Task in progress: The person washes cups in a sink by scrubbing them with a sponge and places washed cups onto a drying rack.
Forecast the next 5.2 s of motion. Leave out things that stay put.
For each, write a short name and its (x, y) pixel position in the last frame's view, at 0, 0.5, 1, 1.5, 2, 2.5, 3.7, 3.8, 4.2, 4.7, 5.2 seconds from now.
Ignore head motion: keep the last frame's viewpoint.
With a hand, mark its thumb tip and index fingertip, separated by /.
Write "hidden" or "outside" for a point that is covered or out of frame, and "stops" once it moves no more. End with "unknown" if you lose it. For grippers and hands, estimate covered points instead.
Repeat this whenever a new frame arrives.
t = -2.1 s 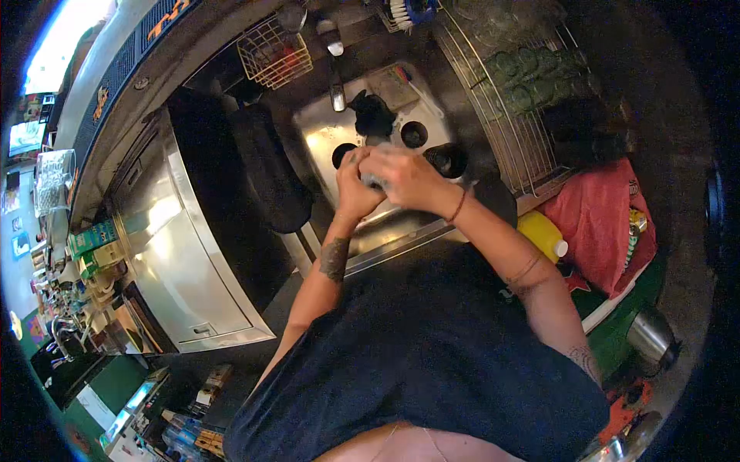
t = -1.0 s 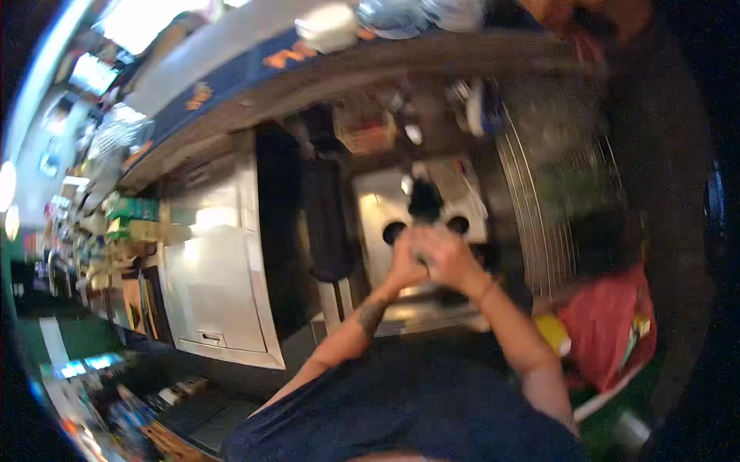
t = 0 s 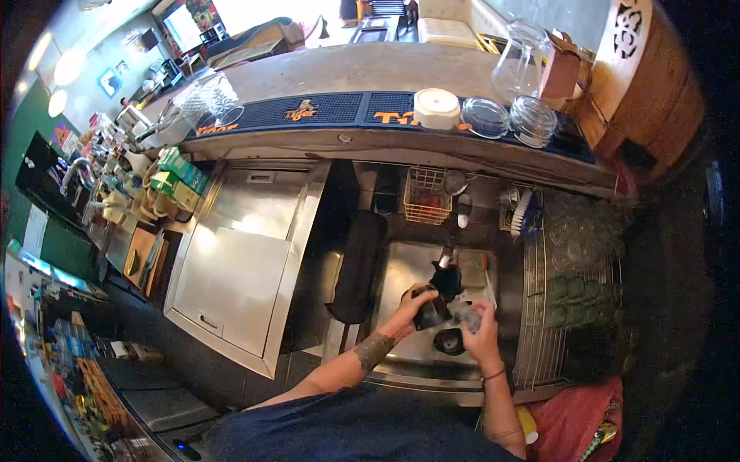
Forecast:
grey scrubbing sponge: (467, 316) hidden hidden hidden (446, 338) (425, 334) (417, 330) (419, 330) (418, 329) hidden hidden
black plastic cup: (430, 312) (438, 321) (444, 321) (441, 321) (440, 335) (425, 336) (417, 332) (418, 332) (418, 330) (429, 328) (433, 329)
left hand: (434, 291)/(434, 288) (435, 296)/(438, 299) (441, 295)/(445, 296) (434, 295)/(439, 300) (430, 318)/(440, 325) (414, 315)/(428, 323) (406, 312)/(420, 321) (406, 311)/(423, 320) (410, 313)/(424, 321) (426, 306)/(430, 312) (430, 303)/(434, 310)
right hand: (461, 322)/(466, 308) (424, 330)/(423, 314) (433, 318)/(439, 303) (435, 322)/(437, 317) (434, 339)/(447, 330) (482, 344)/(479, 343) (536, 336)/(505, 336) (536, 339)/(505, 336) (503, 321)/(469, 331) (423, 334)/(419, 325) (414, 341)/(416, 331)

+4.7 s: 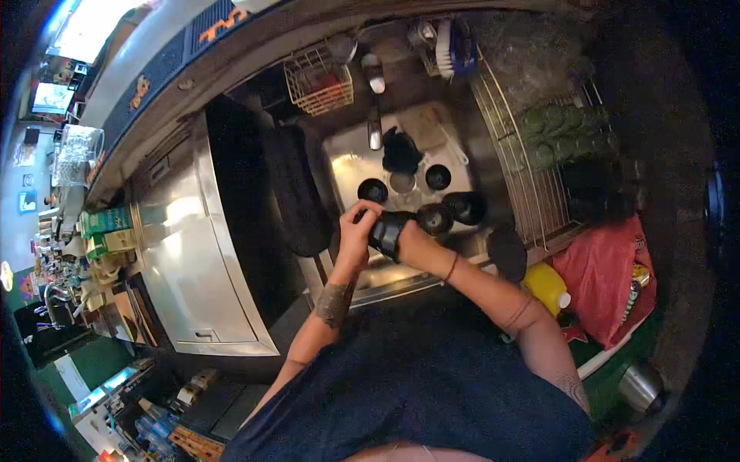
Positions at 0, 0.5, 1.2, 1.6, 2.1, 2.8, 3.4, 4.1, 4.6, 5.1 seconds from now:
black plastic cup: (390, 232) (393, 226) (408, 215) (406, 207) (403, 198) (414, 226) (411, 201) (389, 198) (396, 185) (407, 183)
left hand: (372, 208)/(382, 211) (375, 203)/(384, 209) (394, 247)/(407, 208) (397, 244)/(394, 197) (408, 237)/(413, 220) (390, 268)/(410, 227) (406, 233)/(399, 211) (402, 209)/(380, 178) (420, 190)/(388, 186) (436, 194)/(395, 189)
right hand: (386, 243)/(377, 233) (378, 258)/(376, 243) (389, 251)/(385, 230) (381, 239)/(393, 230) (387, 201)/(402, 210) (408, 270)/(393, 253) (389, 218)/(397, 207) (426, 194)/(434, 183) (426, 189)/(425, 193) (432, 186)/(427, 197)

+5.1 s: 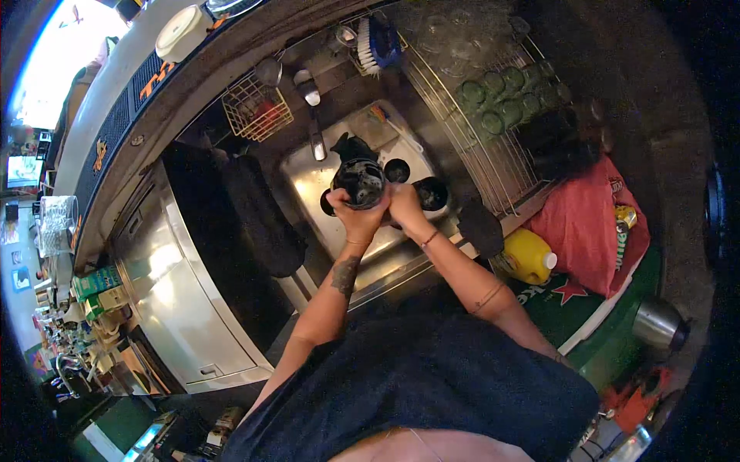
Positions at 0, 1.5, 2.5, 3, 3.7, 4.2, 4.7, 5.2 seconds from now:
black plastic cup: (361, 185) (398, 170) stops
black plastic cup: (328, 202) (332, 197) (351, 199) (354, 215) (357, 213) (358, 216) (353, 221) (348, 216)
left hand: (385, 189)/(344, 193) (320, 195)/(324, 205) (367, 215)/(342, 190) (373, 219)/(349, 201) (377, 225)/(353, 196) (376, 226)/(356, 198) stops
right hand: (382, 181)/(382, 193) (376, 150)/(378, 145) (354, 204)/(361, 205) (365, 222)/(355, 212) (369, 223)/(361, 212) (368, 229)/(361, 217) (359, 232)/(352, 219) (361, 231)/(350, 217)

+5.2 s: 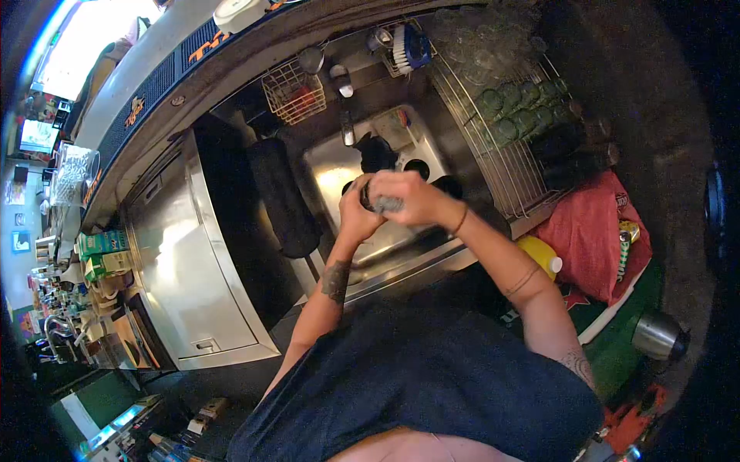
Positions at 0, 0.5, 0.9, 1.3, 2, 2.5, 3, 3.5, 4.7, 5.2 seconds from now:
grey scrubbing sponge: (387, 203) (390, 201) (385, 203) (404, 184) hidden hidden (385, 179) (384, 155) hidden (426, 151)
black plastic cup: (372, 195) (373, 194) (371, 195) (363, 191) (380, 200) (379, 190) (375, 195) (371, 184) (385, 174) (416, 163)
left hand: (395, 208)/(382, 183) (394, 205)/(379, 178) (391, 206)/(377, 178) (374, 191)/(365, 176) (363, 171)/(369, 176) (365, 168)/(370, 169) (362, 176)/(374, 180) (374, 165)/(374, 166) (404, 183)/(374, 173) (386, 194)/(373, 160)
right hand: (386, 204)/(378, 189) (387, 201)/(380, 188) (382, 202)/(375, 193) (401, 189)/(397, 174) (382, 227)/(377, 218) (372, 211)/(368, 201) (370, 192)/(388, 185) (383, 168)/(383, 157) (403, 168)/(407, 186) (422, 154)/(429, 153)

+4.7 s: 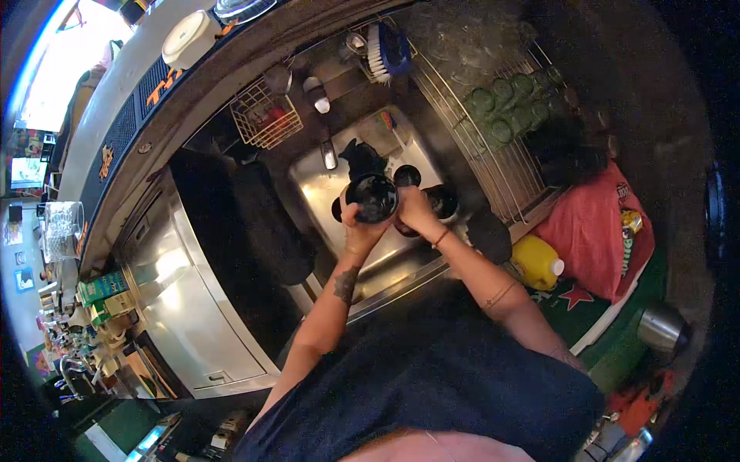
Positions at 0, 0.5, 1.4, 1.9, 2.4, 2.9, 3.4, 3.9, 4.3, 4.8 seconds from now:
grey scrubbing sponge: hidden (415, 159) (386, 171) (363, 181) (369, 207) (377, 195) (375, 210) (372, 225) (371, 236) (395, 202)
black plastic cup: (372, 199) (404, 172) stops
black plastic cup: (339, 209) (342, 200) (346, 198) (351, 192) (353, 211) (353, 201) (360, 241) (355, 225) (360, 225) (344, 214)
left hand: (393, 206)/(359, 203) (376, 209)/(359, 175) (344, 204)/(326, 195) (336, 183)/(352, 178) (334, 199)/(349, 192) (331, 197)/(354, 186) (352, 218)/(363, 207) (341, 198)/(355, 197) (346, 208)/(355, 200) (344, 200)/(344, 189)
right hand: (390, 188)/(397, 206) (410, 164)/(418, 161) (376, 139)/(377, 130) (361, 184)/(359, 171) (379, 211)/(370, 201) (372, 201)/(375, 185) (362, 205)/(362, 194) (373, 241)/(363, 228) (357, 231)/(352, 217) (383, 208)/(384, 196)

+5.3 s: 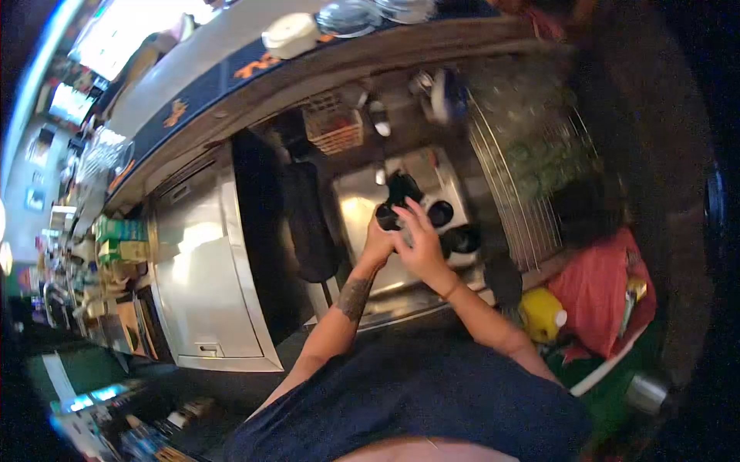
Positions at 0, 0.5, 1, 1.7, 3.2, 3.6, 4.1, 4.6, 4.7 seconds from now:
grey scrubbing sponge: (404, 234) (413, 216) (414, 227) (419, 227) (440, 206) (435, 211) (425, 219) (411, 232) (400, 227)
black plastic cup: (391, 216) (409, 234) (409, 230) (412, 241) (422, 204) (442, 201) stops
left hand: (407, 226)/(397, 207) (425, 251)/(412, 225) (421, 235)/(411, 214) (417, 242)/(412, 226) (417, 223)/(406, 198) (387, 238)/(367, 222) (390, 239)/(372, 226) (384, 233)/(370, 222) (382, 235)/(369, 224)
right hand: (405, 225)/(405, 207) (418, 216)/(417, 211) (420, 230)/(419, 216) (415, 232)/(419, 220) (434, 201)/(438, 202) (443, 213)/(446, 213) (406, 210)/(411, 214) (424, 227)/(431, 230) (427, 231)/(434, 234)

